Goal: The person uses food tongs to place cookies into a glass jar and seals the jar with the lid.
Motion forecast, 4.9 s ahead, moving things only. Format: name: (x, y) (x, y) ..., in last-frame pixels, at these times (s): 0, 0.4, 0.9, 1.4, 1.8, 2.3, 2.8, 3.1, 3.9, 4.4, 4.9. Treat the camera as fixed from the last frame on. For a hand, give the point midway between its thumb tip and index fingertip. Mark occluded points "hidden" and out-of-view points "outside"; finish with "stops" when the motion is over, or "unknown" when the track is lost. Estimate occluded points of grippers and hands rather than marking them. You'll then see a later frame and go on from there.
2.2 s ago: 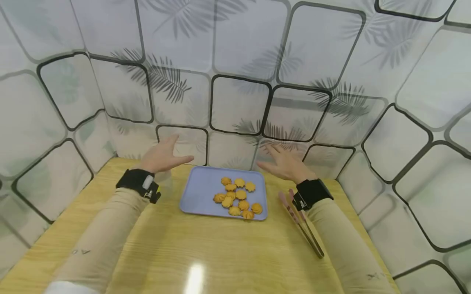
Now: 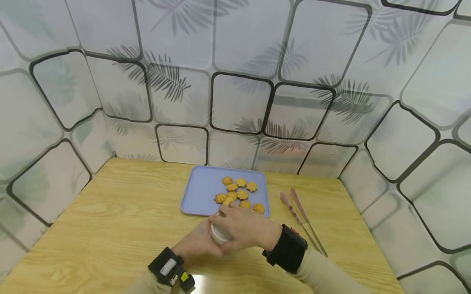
round white jar lid: (222, 230) (221, 230) (226, 237) (220, 228) (220, 228) (220, 231) (227, 232) (235, 219) (272, 244) stops
pink food tongs: (302, 220) (302, 220) (302, 220) (302, 220) (302, 220) (302, 220) (302, 220) (302, 220) (302, 220) (302, 220) (297, 211)
right hand: (215, 235) (215, 236) (226, 238) (208, 222) (213, 228) (211, 237) (228, 241) (233, 231) (265, 246) (278, 227) (302, 219)

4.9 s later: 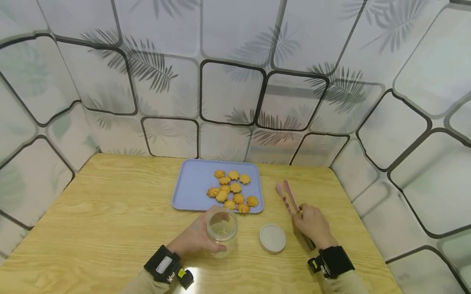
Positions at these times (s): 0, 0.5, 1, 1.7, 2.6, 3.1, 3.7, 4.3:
pink food tongs: (294, 210) (279, 196) (253, 187) (252, 189) (205, 212) (200, 214) (196, 211) (238, 195)
golden flower-shaped cookie: (244, 179) (244, 179) (244, 179) (244, 179) (217, 220) (218, 219) (219, 231) (218, 232)
right hand: (296, 211) (287, 201) (266, 191) (266, 193) (263, 234) (262, 235) (264, 231) (262, 200)

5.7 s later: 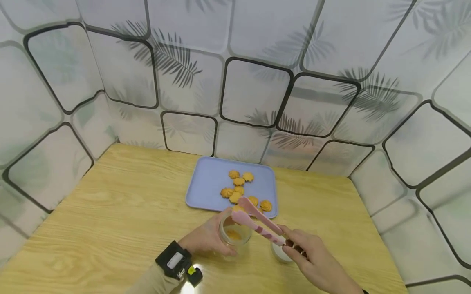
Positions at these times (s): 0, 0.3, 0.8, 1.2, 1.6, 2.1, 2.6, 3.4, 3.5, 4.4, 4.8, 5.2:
pink food tongs: (269, 229) (266, 237) (266, 238) (266, 239) (266, 237) (281, 222) (277, 225) (283, 218) (283, 221) (269, 231) (290, 217) (286, 219)
golden flower-shaped cookie: (238, 210) (235, 221) (235, 222) (235, 223) (235, 222) (233, 234) (234, 234) hidden hidden hidden hidden hidden
golden flower-shaped cookie: (257, 212) (257, 212) (257, 212) (257, 212) (257, 212) (257, 212) (257, 212) (261, 198) (257, 200) hidden hidden hidden
left hand: (240, 235) (240, 231) (240, 232) (239, 236) (240, 233) (240, 234) (240, 233) (242, 228) stops
right hand: (279, 235) (275, 242) (275, 243) (276, 244) (275, 243) (289, 232) (284, 233) (290, 227) (290, 230) (280, 242) (296, 226) (292, 227)

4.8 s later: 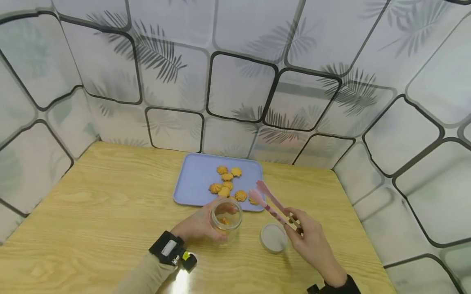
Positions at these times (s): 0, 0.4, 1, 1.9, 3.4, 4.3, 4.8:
pink food tongs: (277, 210) (273, 212) (272, 210) (258, 224) (262, 203) (265, 205) (261, 222)
golden flower-shaped cookie: (254, 200) (254, 200) (255, 197) (228, 208) hidden hidden hidden
golden flower-shaped cookie: (241, 196) (241, 196) (241, 196) (241, 196) (248, 190) (244, 187) (227, 204)
right hand: (283, 218) (280, 219) (278, 218) (268, 235) (268, 208) (272, 211) (272, 229)

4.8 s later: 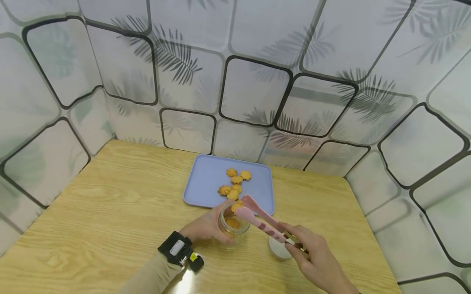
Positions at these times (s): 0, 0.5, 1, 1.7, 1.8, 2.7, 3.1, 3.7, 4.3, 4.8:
pink food tongs: (271, 226) (274, 229) (259, 187) (250, 188) (250, 188) (265, 216) (270, 225) (275, 217) (263, 185) (261, 183)
golden flower-shaped cookie: (236, 180) (236, 180) (236, 180) (236, 178) (236, 178) (234, 196) (242, 209) (233, 222) hidden hidden
right hand: (282, 235) (285, 236) (265, 192) (257, 196) (258, 197) (275, 225) (285, 234) (285, 227) (271, 192) (269, 188)

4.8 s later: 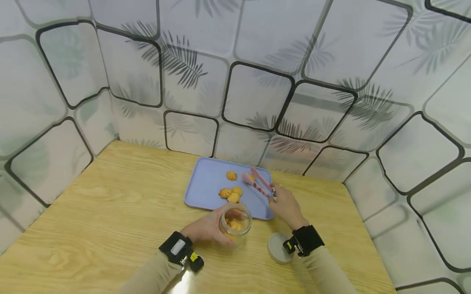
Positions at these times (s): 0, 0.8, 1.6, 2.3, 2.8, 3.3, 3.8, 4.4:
pink food tongs: (261, 186) (261, 190) (266, 225) (272, 202) (257, 178) (247, 181) (246, 181) (251, 187)
golden flower-shaped cookie: (251, 178) (251, 179) (239, 211) hidden hidden hidden hidden hidden
golden flower-shaped cookie: (231, 176) (231, 176) (231, 176) (231, 176) (231, 176) (234, 175) (232, 179) (228, 185)
right hand: (269, 191) (270, 196) (278, 231) (282, 211) (264, 183) (253, 187) (254, 186) (259, 194)

